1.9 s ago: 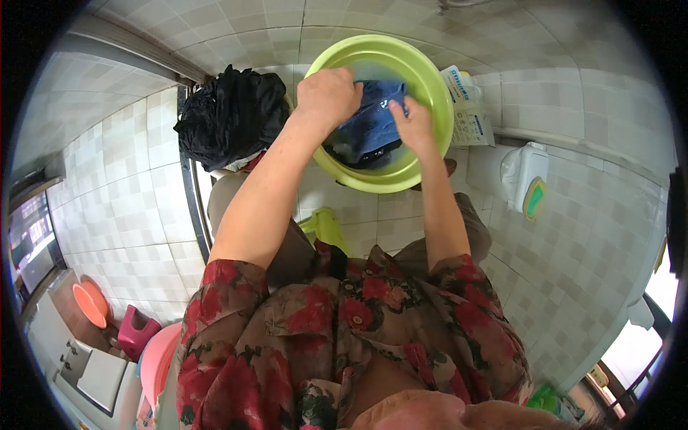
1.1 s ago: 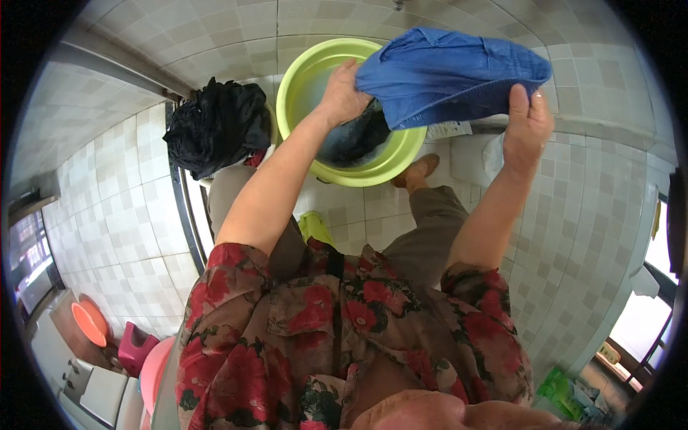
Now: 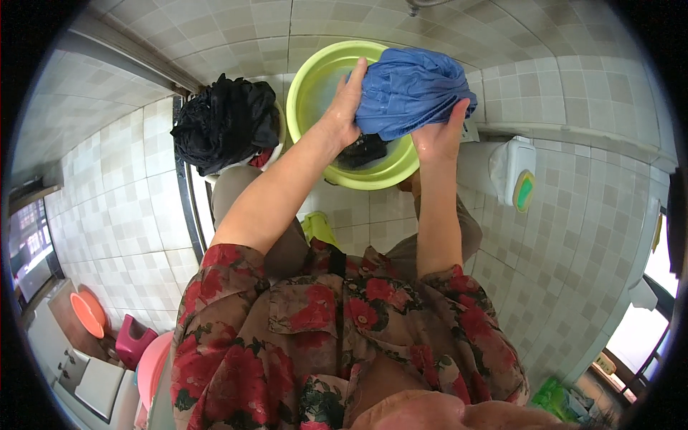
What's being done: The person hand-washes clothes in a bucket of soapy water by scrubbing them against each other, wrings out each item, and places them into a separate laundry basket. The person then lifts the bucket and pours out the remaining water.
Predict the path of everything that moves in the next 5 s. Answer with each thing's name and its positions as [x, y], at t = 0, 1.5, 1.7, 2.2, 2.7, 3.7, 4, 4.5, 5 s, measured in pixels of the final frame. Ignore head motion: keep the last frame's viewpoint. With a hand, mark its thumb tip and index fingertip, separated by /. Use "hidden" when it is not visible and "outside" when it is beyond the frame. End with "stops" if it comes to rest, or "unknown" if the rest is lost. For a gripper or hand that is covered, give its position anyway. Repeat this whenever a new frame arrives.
blue garment: [412, 91] [234, 64] [225, 112] [224, 126] stops
black garment: [362, 150] [362, 150] [362, 150] [362, 150] [373, 128] [367, 134] [470, 185] [568, 256] [371, 125]
left hand: [367, 62]/[375, 79] [199, 23]/[178, 29] [208, 96]/[167, 81] [238, 137]/[211, 109] [233, 140]/[209, 112] [218, 122]/[199, 105] [299, 78]/[297, 65] [375, 100]/[377, 101] [345, 115]/[340, 104]
right hand: [464, 98]/[439, 72] [299, 77]/[291, 38] [266, 117]/[256, 84] [361, 129]/[361, 116] [364, 148]/[376, 121] [373, 139]/[366, 126] [444, 99]/[434, 88] [487, 102]/[484, 80] [366, 133]/[367, 110]

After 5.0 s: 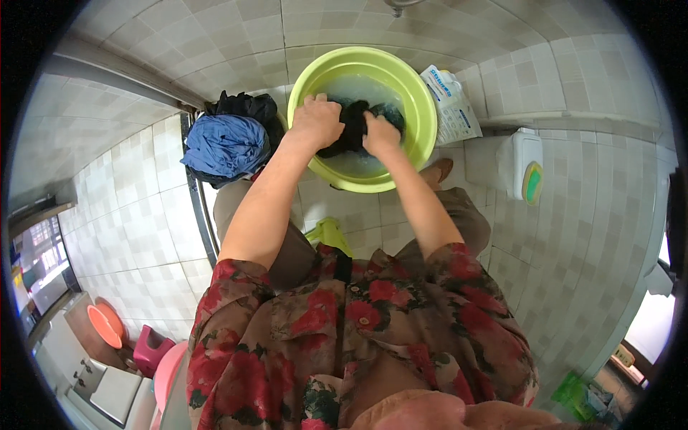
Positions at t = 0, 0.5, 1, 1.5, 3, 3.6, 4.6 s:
black garment: [355, 127] [385, 105] [399, 88] [402, 97] [405, 103] [377, 96] [245, 125]
left hand: [345, 120]/[340, 110] [343, 126]/[344, 97] [361, 83]/[358, 72] [391, 105]/[374, 86] [407, 81]/[402, 81] [327, 38]/[342, 43] [231, 135]/[211, 121]
right hand: [369, 136]/[369, 114] [417, 112]/[409, 79] [436, 110]/[451, 86] [422, 97]/[421, 85] [409, 58]/[390, 61] [419, 26]/[415, 16] [352, 154]/[352, 137]

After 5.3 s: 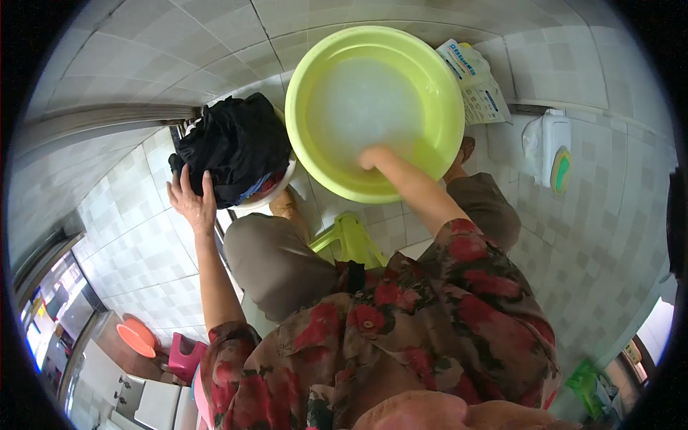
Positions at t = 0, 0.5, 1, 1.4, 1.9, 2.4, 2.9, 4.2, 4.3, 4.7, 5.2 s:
lime green plastic bucket: [374, 114] [374, 114] [374, 114] [374, 114] [374, 114] [377, 119] [384, 111] [464, 205] [461, 208] [469, 224] [471, 245]
left hand: [207, 175]/[186, 164] [214, 172]/[191, 158] [213, 174]/[190, 161] [213, 172]/[191, 158] [206, 168]/[183, 152] [201, 132]/[179, 114] [325, 166]/[322, 163] [431, 173]/[411, 148] [425, 181]/[406, 157] [442, 195]/[426, 190] [472, 265]/[463, 259]
right hand: [370, 162]/[368, 158] [345, 143]/[344, 139] [361, 145]/[361, 141] [331, 127]/[331, 119] [397, 155]/[398, 149] [456, 135]/[455, 119] [434, 135]/[444, 128] [453, 253]/[453, 245] [452, 257]/[451, 249] [453, 267]/[452, 260] [443, 276]/[434, 271]

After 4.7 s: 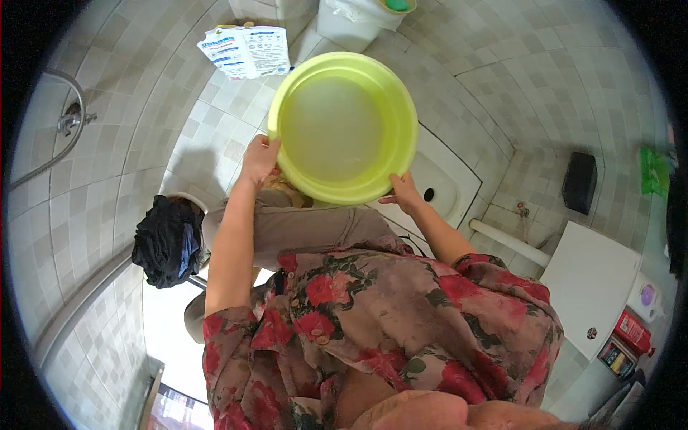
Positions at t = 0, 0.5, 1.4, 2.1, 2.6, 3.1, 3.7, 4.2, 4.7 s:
lime green plastic bucket: [343, 128] [371, 141] [372, 146] [382, 152] [378, 148] [368, 149] [374, 148] [372, 152] [385, 112]
left hand: [279, 138]/[274, 145] [366, 159]/[356, 162] [367, 171]/[367, 163] [396, 173]/[392, 159] [399, 181]/[396, 153] [389, 171]/[383, 142] [383, 168]/[375, 146] [369, 163]/[362, 146] [357, 145]/[354, 132]
right hand: [390, 173]/[390, 167] [406, 186]/[398, 188] [404, 180]/[399, 183] [389, 153]/[389, 146] [413, 150]/[415, 140] [424, 158]/[423, 145] [426, 158]/[425, 145] [433, 146]/[424, 142] [464, 129]/[449, 120]

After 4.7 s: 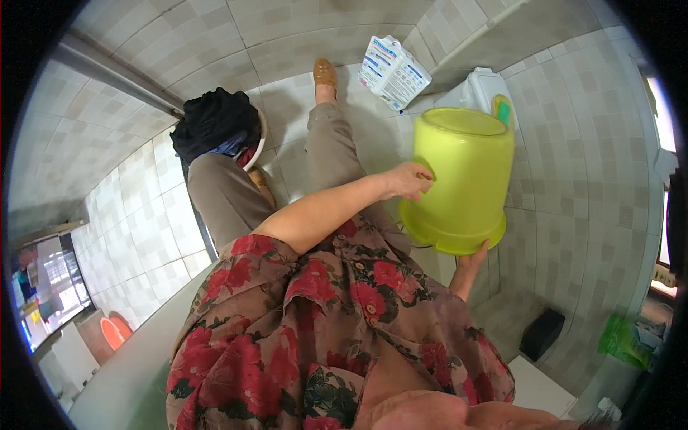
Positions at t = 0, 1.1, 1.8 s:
lime green plastic bucket: [458, 181] [476, 101] [376, 68]
left hand: [430, 184]/[429, 178] [264, 61]/[273, 58] [250, 73]/[260, 69]
right hand: [489, 237]/[482, 225] [522, 155]/[522, 154] [437, 83]/[442, 85]

